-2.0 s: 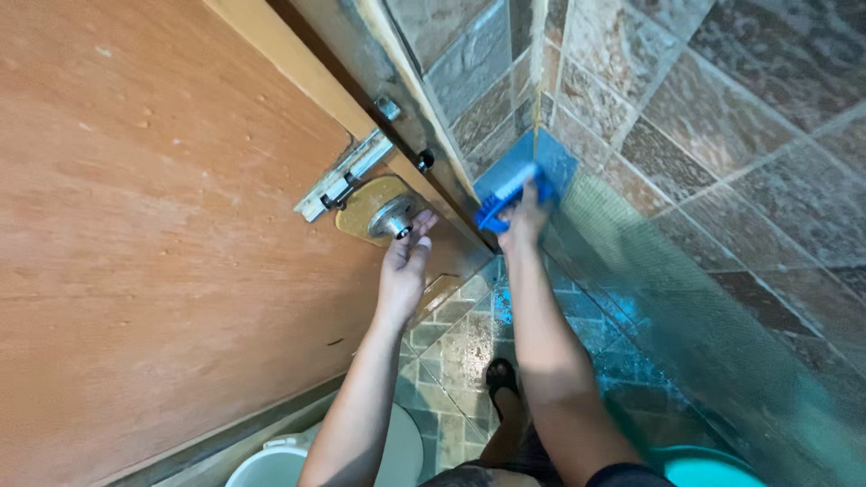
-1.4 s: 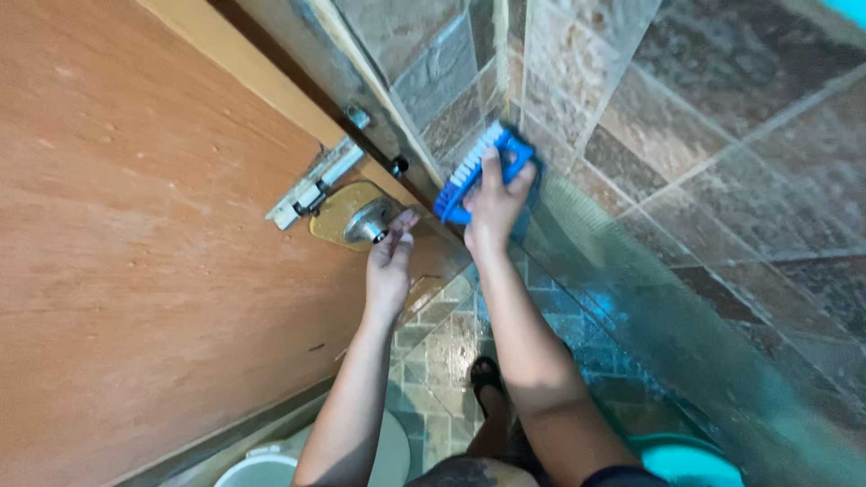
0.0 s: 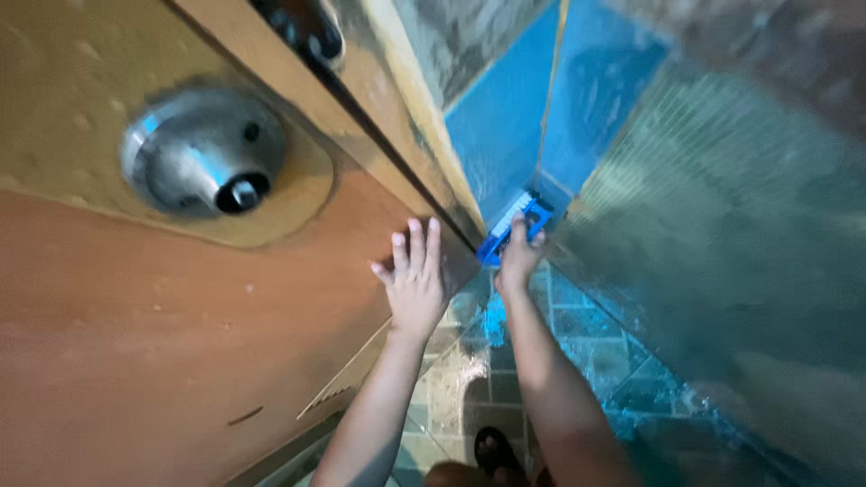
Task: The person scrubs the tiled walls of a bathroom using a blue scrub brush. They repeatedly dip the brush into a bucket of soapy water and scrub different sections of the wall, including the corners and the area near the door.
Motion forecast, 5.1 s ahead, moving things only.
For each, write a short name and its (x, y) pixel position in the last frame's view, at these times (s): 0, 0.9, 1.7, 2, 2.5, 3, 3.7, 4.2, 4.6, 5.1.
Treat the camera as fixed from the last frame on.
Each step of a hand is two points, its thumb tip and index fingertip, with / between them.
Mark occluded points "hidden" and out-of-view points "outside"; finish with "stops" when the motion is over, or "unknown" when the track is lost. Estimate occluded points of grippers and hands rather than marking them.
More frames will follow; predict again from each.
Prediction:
blue scrub brush: (514, 227) (517, 231) (514, 211) (518, 230) (515, 220) (552, 276) (632, 275) (604, 262) (583, 268) (593, 283)
left hand: (440, 254)/(431, 222) (452, 235)/(451, 207) (462, 237)/(462, 205) (456, 247)/(466, 208) (470, 280)/(471, 227) (504, 319)/(504, 278) (631, 265)/(615, 265) (589, 239)/(573, 242) (564, 250)/(564, 248) (564, 248)/(569, 252)
right hand: (523, 215)/(524, 218) (526, 217)/(535, 212) (514, 217)/(531, 207) (524, 215)/(523, 214) (530, 208)/(523, 215) (553, 324)/(553, 273) (714, 435)/(707, 402) (640, 396)/(640, 375) (641, 382)/(638, 371) (660, 394)/(663, 379)

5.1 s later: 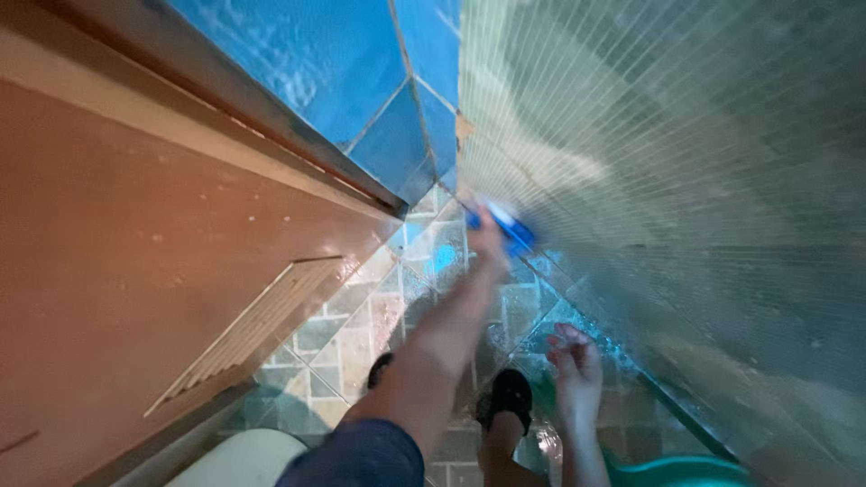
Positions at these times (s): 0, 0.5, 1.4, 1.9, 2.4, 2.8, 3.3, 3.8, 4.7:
blue scrub brush: (502, 227) (528, 223) (617, 290) (621, 297) (579, 269) (553, 255) (550, 270) (679, 361) (695, 402)
left hand: (470, 189)/(478, 194) (492, 175)/(482, 175) (593, 244)/(575, 239) (601, 270)/(588, 285) (495, 281)/(495, 260) (459, 286)/(452, 258) (459, 294)/(452, 266) (497, 325)/(493, 294) (554, 377)/(566, 347)
right hand: (564, 344)/(567, 328) (558, 354)/(563, 340) (616, 418)/(633, 408) (637, 314)/(623, 307) (610, 292)/(591, 274) (610, 314)/(589, 298) (594, 301)/(584, 293) (673, 367)/(684, 372) (699, 416)/(702, 419)

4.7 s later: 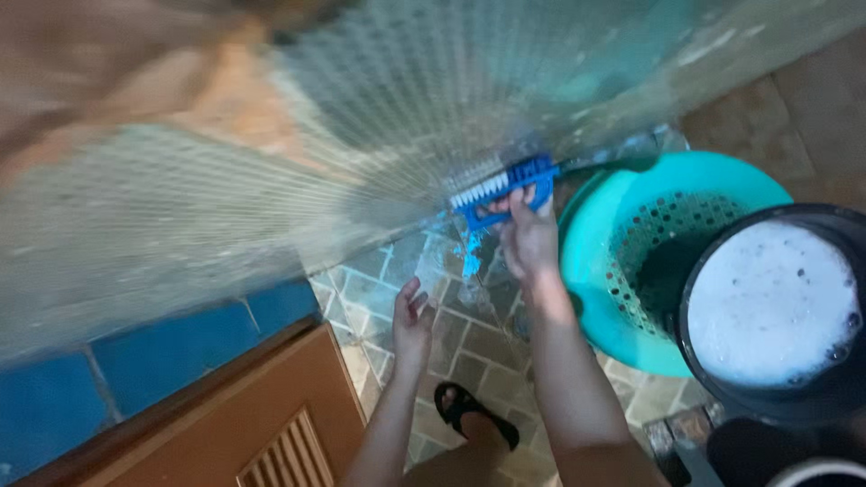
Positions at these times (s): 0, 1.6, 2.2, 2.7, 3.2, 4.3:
blue scrub brush: (503, 191) (525, 166) (627, 108) (628, 99) (672, 63) outside
left hand: (430, 301)/(413, 276) (452, 283)/(433, 253) (423, 300)/(408, 268) (408, 318)/(391, 285) (410, 312)/(385, 262) (358, 303)/(364, 213)
right hand: (516, 193)/(521, 191) (624, 117)/(603, 132) (596, 147)/(625, 111) (591, 144)/(615, 123) (674, 79)/(722, 64) unknown

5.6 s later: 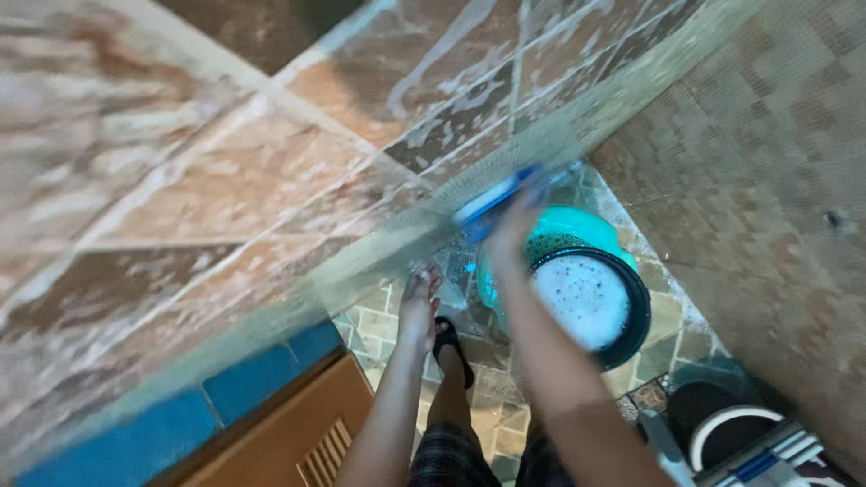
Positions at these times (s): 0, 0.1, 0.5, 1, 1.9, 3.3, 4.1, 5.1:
blue scrub brush: (498, 203) (451, 234) (476, 220) (529, 180) (549, 138) hidden hidden outside
left hand: (423, 274)/(429, 265) (421, 270)/(426, 261) (423, 264)/(431, 258) (432, 256)/(443, 248) (424, 267)/(436, 256) (322, 335)/(342, 292) (233, 386)/(249, 340) (293, 370)/(307, 301)
right hand: (527, 187)/(538, 172) (491, 208)/(488, 206) (514, 187)/(522, 178) (565, 145)/(562, 150) (538, 134)/(554, 142) unknown

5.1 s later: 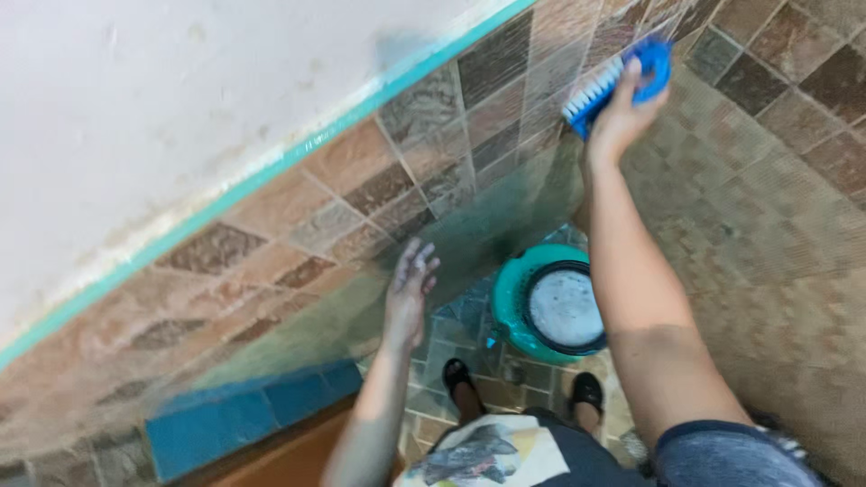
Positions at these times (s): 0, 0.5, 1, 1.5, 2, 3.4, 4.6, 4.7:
blue scrub brush: (617, 87) (564, 145) (593, 78) (573, 279) (669, 231) hidden outside outside
left hand: (419, 260)/(418, 239) (448, 238)/(451, 224) (488, 250)/(491, 241) (532, 293)/(524, 278) (562, 309)/(554, 280) outside outside outside
right hand: (638, 52)/(658, 55) (577, 122)/(598, 122) (595, 69)/(645, 65) (573, 295)/(583, 282) (675, 256)/(690, 255) outside outside outside

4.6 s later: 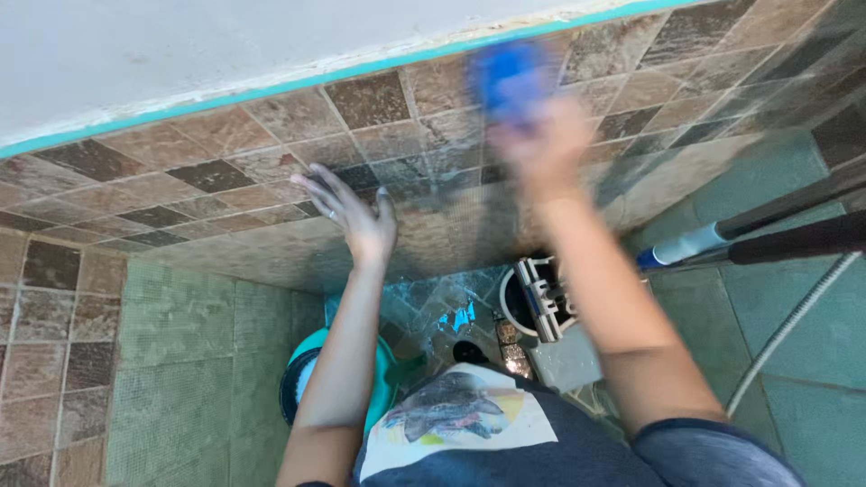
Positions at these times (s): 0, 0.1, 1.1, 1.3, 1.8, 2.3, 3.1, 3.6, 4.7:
blue scrub brush: (510, 81) (632, 56) (554, 158) (594, 168) (581, 185) (330, 295) (301, 379) (248, 241) hidden
left hand: (382, 190)/(309, 166) (382, 190)/(309, 166) (385, 194)/(315, 167) (387, 195)/(318, 168) (380, 201)/(320, 166) (305, 326)/(281, 300) (304, 402)/(289, 385) (292, 394)/(291, 375) (276, 337)/(269, 314)
right hand: (507, 125)/(521, 102) (604, 87)/(647, 66) (539, 176)/(560, 170) (563, 170)/(612, 181) (579, 179)/(591, 185) (329, 294)/(340, 287) (301, 387)/(302, 381) (261, 241)/(242, 241) unknown

